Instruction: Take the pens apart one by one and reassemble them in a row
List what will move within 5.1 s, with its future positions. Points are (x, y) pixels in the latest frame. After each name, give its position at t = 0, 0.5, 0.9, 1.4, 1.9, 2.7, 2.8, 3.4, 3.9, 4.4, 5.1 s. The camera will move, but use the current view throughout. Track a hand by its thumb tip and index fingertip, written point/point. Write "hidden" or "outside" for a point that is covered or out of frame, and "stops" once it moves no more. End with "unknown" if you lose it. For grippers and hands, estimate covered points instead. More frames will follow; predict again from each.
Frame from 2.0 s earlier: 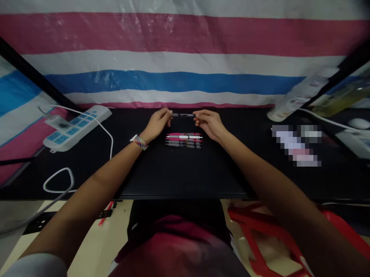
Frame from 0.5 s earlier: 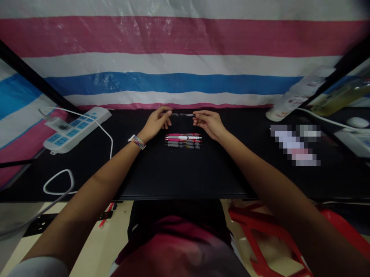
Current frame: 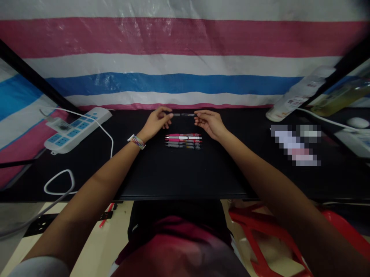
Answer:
left hand: (173, 114)/(171, 115) (168, 109)/(165, 117) (165, 107)/(164, 118) (163, 104)/(161, 121) (162, 104)/(161, 120) (163, 105)/(161, 119) (163, 105)/(161, 120) (176, 114)/(170, 117) (174, 114)/(174, 115) (177, 121)/(176, 117) (177, 117)/(176, 114)
right hand: (195, 114)/(195, 113) (201, 113)/(199, 111) (203, 111)/(201, 110) (203, 111)/(202, 110) (203, 109)/(201, 111) (203, 109)/(202, 111) (202, 109)/(202, 111) (195, 113)/(194, 114) (196, 114)/(194, 113) (195, 114)/(194, 113) (200, 109)/(194, 109)

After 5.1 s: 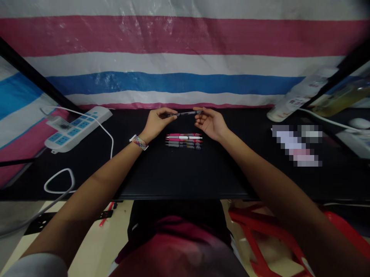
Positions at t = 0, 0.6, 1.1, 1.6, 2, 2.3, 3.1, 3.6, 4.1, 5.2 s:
black and clear gel pen: (186, 113) (186, 112) (187, 112) (188, 111) (188, 109) (187, 111) (186, 110) (186, 113) (184, 117) (184, 131)
left hand: (177, 117)/(177, 113) (178, 116)/(176, 113) (179, 118)/(178, 115) (179, 117)/(178, 114) (179, 116)/(177, 114) (179, 115)/(176, 113) (177, 116)/(175, 113) (176, 118)/(174, 115) (176, 120)/(175, 116) (179, 130)/(181, 132)
right hand: (200, 108)/(195, 109) (203, 107)/(196, 106) (200, 104)/(196, 106) (201, 103)/(198, 105) (206, 100)/(196, 99) (200, 105)/(195, 102) (200, 104)/(193, 105) (203, 106)/(193, 108) (194, 113)/(191, 113) (193, 132)/(189, 133)

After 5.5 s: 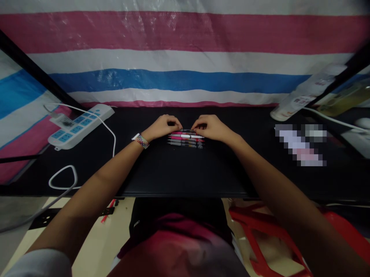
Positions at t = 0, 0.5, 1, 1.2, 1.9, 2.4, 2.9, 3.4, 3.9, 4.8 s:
black and clear gel pen: (186, 130) (187, 130) (186, 130) (186, 127) (184, 124) (181, 123) (182, 123) stops
grey grip gel pen: (186, 145) (186, 145) (184, 144) (185, 141) (184, 138) (179, 139) (183, 137) (187, 126) (187, 119) (183, 116)
grey grip gel pen: (186, 142) (186, 142) (184, 141) (185, 138) (184, 134) (179, 135) (181, 135) (183, 134) stops
pink and white pen: (186, 136) (186, 136) (185, 136) (185, 132) (183, 129) (180, 129) (184, 128) stops
pink gel pen: (186, 133) (186, 133) (185, 133) (185, 130) (183, 127) (181, 126) (182, 126) stops
pink gel pen: (186, 139) (186, 139) (185, 138) (185, 135) (183, 132) hidden hidden hidden (185, 131) (185, 131)
left hand: (181, 127)/(182, 130) (181, 123)/(183, 124) (177, 120)/(179, 121) (176, 117)/(178, 119) (178, 116)/(181, 118) (179, 117)/(181, 119) (185, 124)/(184, 128) (188, 128)/(187, 127) (181, 120)/(181, 119) (178, 117)/(176, 115)
right hand: (195, 130)/(191, 132) (196, 124)/(191, 123) (192, 123)/(188, 120) (193, 118)/(189, 117) (193, 124)/(188, 129) (183, 141)/(182, 141) (185, 138)/(185, 140) (189, 128)/(186, 128) (196, 117)/(194, 116) (196, 115)/(194, 113)

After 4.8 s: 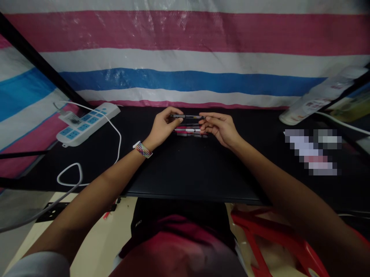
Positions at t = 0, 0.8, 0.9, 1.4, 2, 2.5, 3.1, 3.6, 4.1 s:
grey grip gel pen: (189, 117) (192, 116) (192, 116) (198, 111) (198, 112) (201, 112) (191, 118) stops
left hand: (185, 118)/(183, 116) (186, 116)/(179, 118) (180, 109)/(176, 126) (172, 112)/(172, 110) (172, 104)/(171, 119) (174, 105)/(171, 119) (182, 114)/(178, 124) (184, 120)/(182, 114) (180, 117)/(182, 113)
right hand: (203, 117)/(200, 114) (206, 114)/(205, 113) (207, 115)/(206, 113) (216, 111)/(213, 109) (216, 112)/(213, 109) (217, 112)/(215, 110) (205, 119)/(203, 115) stops

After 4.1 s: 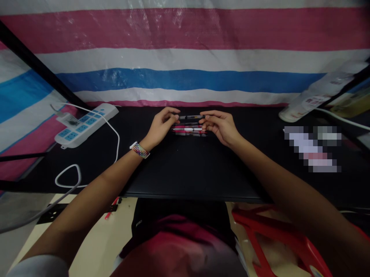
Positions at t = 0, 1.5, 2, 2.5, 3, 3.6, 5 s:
right hand: (204, 117)/(201, 114) (211, 111)/(203, 109) (210, 111)/(204, 110) (216, 107)/(204, 107) (213, 111)/(205, 109) (214, 111)/(208, 108) (202, 123)/(195, 121)

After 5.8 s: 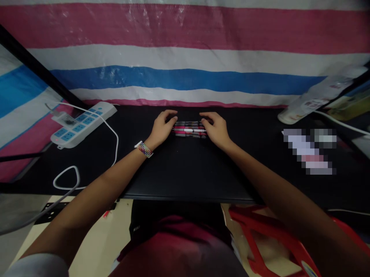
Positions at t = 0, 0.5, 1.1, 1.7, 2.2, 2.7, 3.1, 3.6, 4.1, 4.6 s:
grey grip gel pen: (189, 136) (190, 136) (186, 135) (183, 138) (191, 122) (191, 116) (190, 118) (190, 117) (190, 115) (193, 114)
left hand: (176, 118)/(178, 115) (182, 115)/(184, 114) (181, 117)/(184, 117) (183, 117)/(185, 118) (190, 122)/(190, 122) (182, 118)/(184, 116) (181, 115)/(180, 126) (183, 117)/(182, 115) (182, 116)/(181, 115) (176, 109)/(175, 123)
right hand: (202, 120)/(197, 116) (199, 120)/(193, 113) (196, 125)/(192, 125) (187, 140)/(187, 141) (196, 122)/(196, 124) (203, 117)/(203, 116) (201, 119)/(203, 117) (203, 117)/(205, 116) (205, 116)/(207, 115) (208, 115)/(210, 113)

